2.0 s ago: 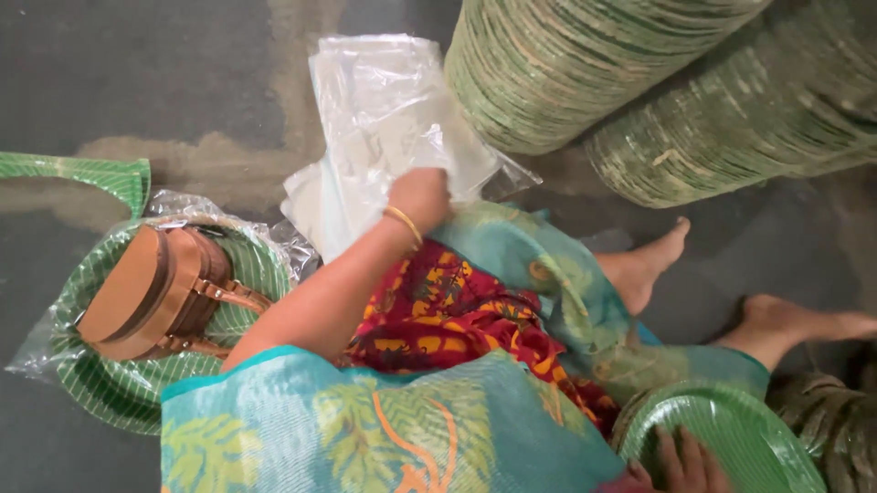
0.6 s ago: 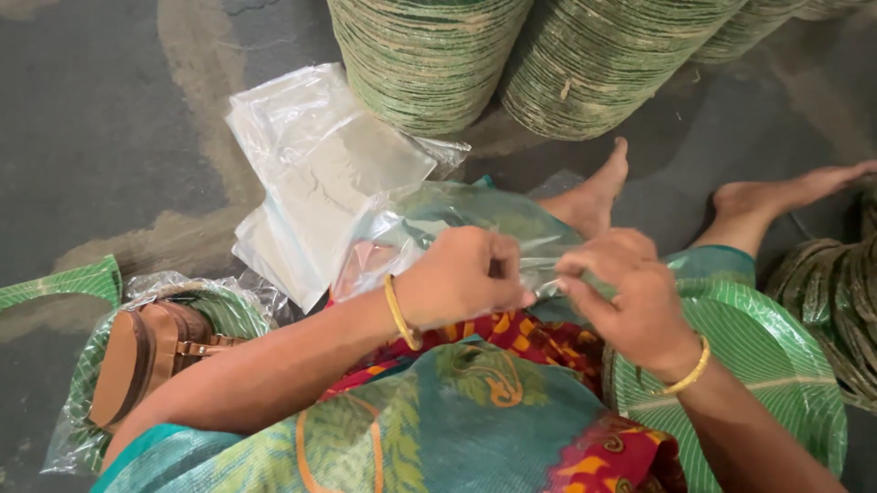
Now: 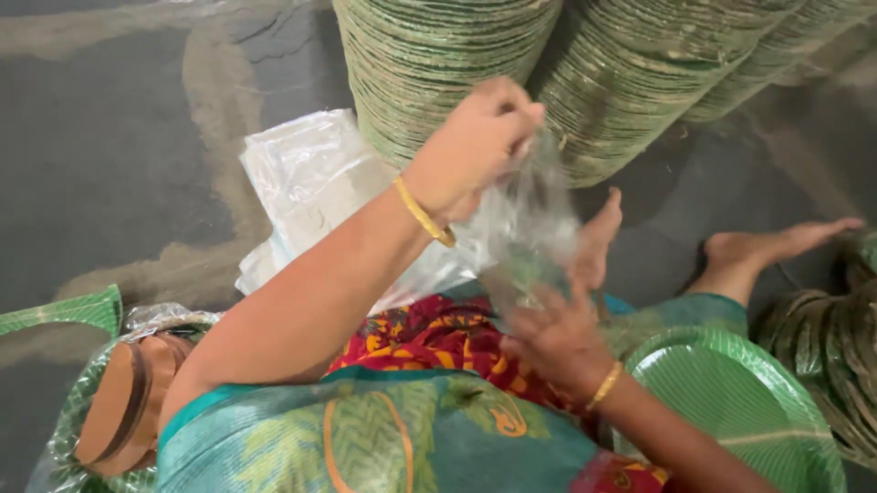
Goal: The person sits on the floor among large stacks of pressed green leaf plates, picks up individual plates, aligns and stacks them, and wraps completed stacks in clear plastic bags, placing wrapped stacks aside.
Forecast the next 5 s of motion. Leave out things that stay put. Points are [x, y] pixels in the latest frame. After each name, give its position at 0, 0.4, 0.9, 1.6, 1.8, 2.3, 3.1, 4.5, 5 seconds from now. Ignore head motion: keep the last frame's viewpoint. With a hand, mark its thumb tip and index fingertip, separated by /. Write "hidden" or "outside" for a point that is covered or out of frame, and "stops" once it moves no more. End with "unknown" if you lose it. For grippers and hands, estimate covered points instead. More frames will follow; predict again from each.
clear plastic bag: [521, 226] [559, 225] [648, 295] [600, 352] [605, 319] [627, 318] outside hidden hidden
stack of green leaf plates: [726, 425] [726, 425] [726, 425] [615, 334] [626, 320] [744, 366] outside hidden hidden
stack of green leaf plates: hidden hidden hidden hidden hidden hidden hidden [595, 76] [603, 326]
left hand: [533, 114]/[525, 118] [484, 223]/[506, 219] [569, 317]/[606, 299] [476, 348]/[504, 334] [476, 222]/[487, 197] [567, 248]/[594, 228] [576, 282]/[575, 281] [515, 298]/[506, 235] [585, 335]/[605, 275]
right hand: [519, 335]/[520, 316] [638, 208]/[643, 211] [726, 344]/[748, 321] outside/[689, 483] [813, 488]/[811, 449] [660, 394]/[685, 364] outside [590, 254]/[592, 223] [610, 353]/[598, 335]

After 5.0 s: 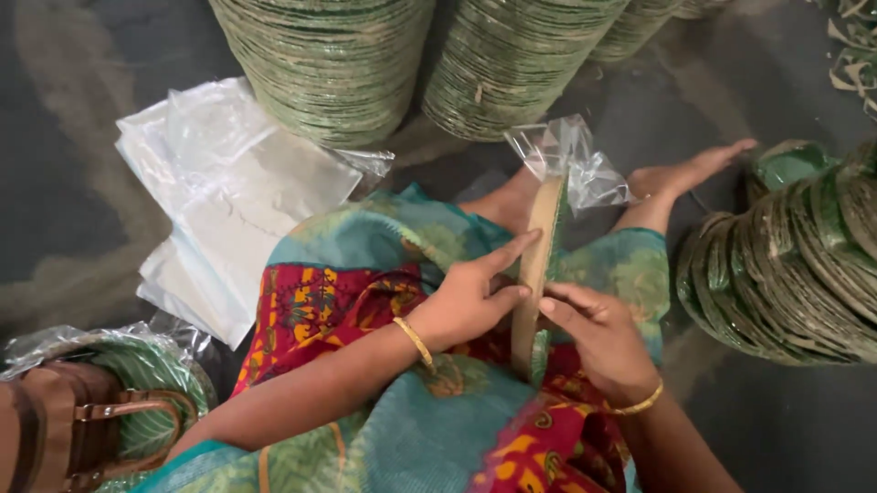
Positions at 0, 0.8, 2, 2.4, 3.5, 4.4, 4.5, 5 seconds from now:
stack of green leaf plates: [540, 281] [552, 269] [556, 270] [554, 270] [483, 288] [507, 254] [500, 264] [476, 286]
striped green leaf plates: hidden hidden hidden hidden outside [509, 262] [503, 262] [478, 285]
left hand: [523, 293]/[535, 230] [531, 293]/[552, 234] [549, 271]/[542, 224] [556, 291]/[546, 230] [414, 277]/[414, 266] [454, 270]/[441, 209] [434, 272]/[428, 222] [395, 306]/[394, 263]
right hand: [549, 305]/[536, 289] [558, 290]/[543, 273] [542, 277]/[531, 264] [553, 271]/[538, 253] outside [481, 313]/[478, 295] [521, 284]/[519, 269] [609, 171]/[627, 157]

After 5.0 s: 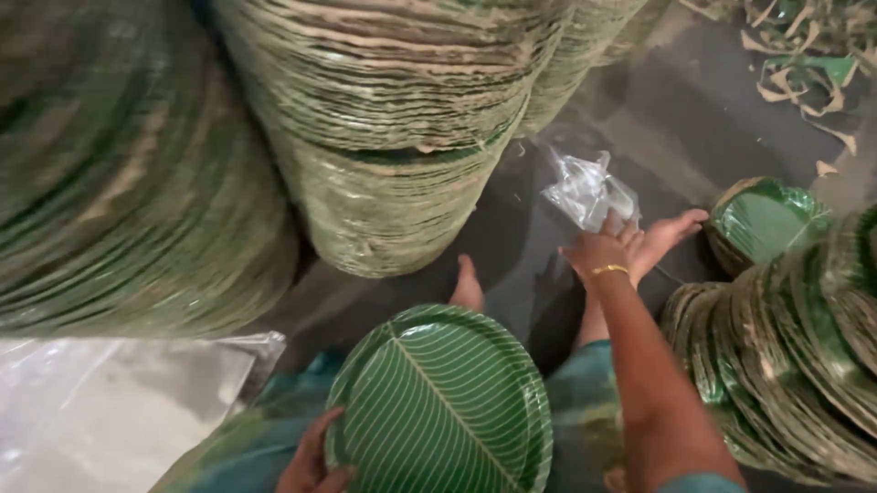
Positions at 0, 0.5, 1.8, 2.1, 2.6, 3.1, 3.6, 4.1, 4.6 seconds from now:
clear plastic bag: [589, 189] [507, 244] hidden hidden hidden hidden hidden hidden hidden
stack of green leaf plates: [438, 418] [445, 399] [451, 471] [456, 492] [450, 477] [446, 478] [407, 474] [466, 460] [470, 460]
striped green leaf plates: [441, 415] [447, 394] [468, 445] [471, 462] [469, 452] [465, 453] hidden hidden hidden
green leaf plate: hidden hidden outside outside outside outside [462, 433] [480, 443] [483, 444]
left hand: [344, 471]/[337, 412] [342, 450]/[333, 387] [388, 474]/[381, 416] [390, 483]/[380, 428] [391, 481]/[382, 425] [387, 476]/[379, 417] [356, 428]/[379, 385] [416, 455]/[383, 386] [416, 446]/[386, 378]
right hand: [563, 250]/[579, 229] [518, 327]/[509, 306] outside outside outside outside outside [15, 223]/outside [22, 109]/outside

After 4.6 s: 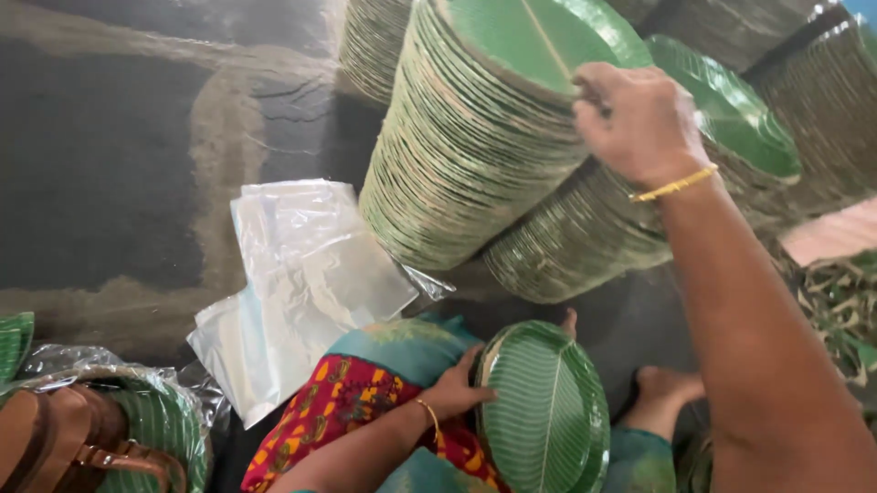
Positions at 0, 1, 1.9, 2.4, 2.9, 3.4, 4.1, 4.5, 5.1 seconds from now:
clear plastic bag: hidden hidden [599, 348] [542, 308] [542, 254] [517, 370] [530, 362] [582, 393] [561, 419]
stack of green leaf plates: [541, 414] [648, 447] outside outside stops
green leaf plate: [545, 34] [649, 444] hidden hidden hidden hidden hidden hidden hidden
left hand: [495, 394]/[480, 344] [550, 403]/[551, 392] [569, 335]/[566, 334] [493, 302]/[489, 288] [501, 333]/[536, 302] [486, 419]/[506, 380] [479, 410]/[476, 394] [516, 382]/[515, 373] [538, 385]/[521, 376]
right hand: [579, 106]/[582, 83] [573, 474]/[579, 421] outside [605, 440]/[619, 412] [549, 350]/[552, 335] [551, 442]/[548, 428] [580, 429]/[585, 410] [627, 393]/[643, 360] [555, 400]/[553, 383]

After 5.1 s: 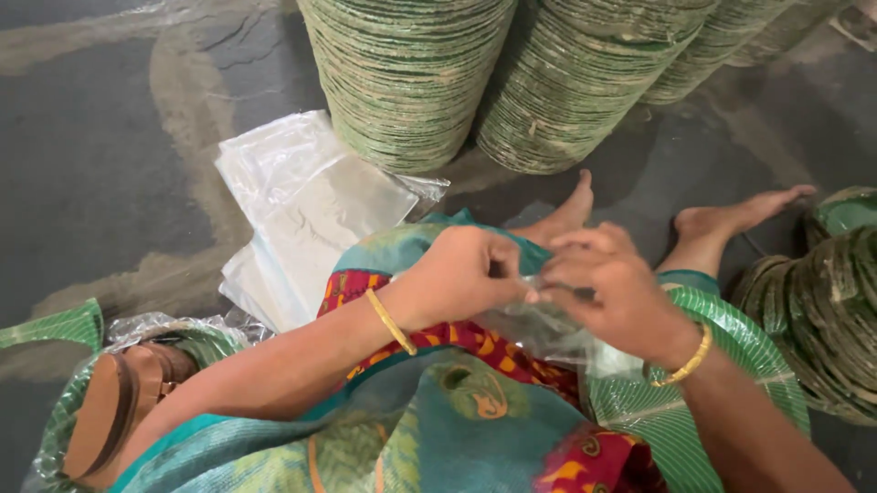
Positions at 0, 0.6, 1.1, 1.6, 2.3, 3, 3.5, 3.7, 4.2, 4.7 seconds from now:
clear plastic bag: [555, 322] [530, 239] [531, 220] [623, 231] [564, 323] outside outside outside hidden hidden
stack of green leaf plates: [699, 397] [699, 397] [699, 397] [699, 397] [575, 318] outside outside outside hidden hidden
left hand: [524, 292]/[506, 286] [452, 96]/[446, 109] [457, 210]/[457, 208] [543, 317]/[578, 316] [450, 270]/[457, 245] [552, 215]/[557, 208] [576, 238]/[569, 235] [524, 258]/[520, 255] [491, 287]/[503, 289] [483, 295]/[501, 299]
right hand: [547, 303]/[542, 286] [528, 338]/[535, 340] [594, 198]/[602, 203] [694, 280]/[710, 259] outside/[726, 459] outside outside outside [710, 220]/[720, 195] outside

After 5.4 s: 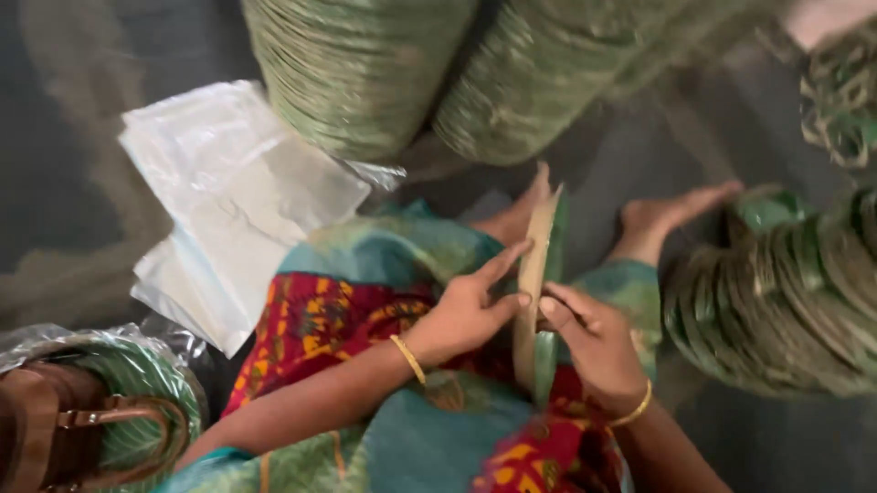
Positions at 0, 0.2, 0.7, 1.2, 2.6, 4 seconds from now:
stack of green leaf plates: [540, 294] [544, 291] [548, 288] [552, 287] [443, 283] [563, 249]
striped green leaf plates: hidden hidden hidden hidden outside [616, 294]
left hand: [529, 296]/[527, 230] [536, 305]/[547, 245] [538, 310]/[552, 250] [548, 316]/[555, 251] [370, 254]/[366, 227] [556, 320]/[566, 263]
right hand: [549, 305]/[541, 284] [560, 309]/[544, 290] [564, 307]/[543, 281] [552, 309]/[534, 281] [707, 320]/[708, 306] [553, 347]/[556, 311]

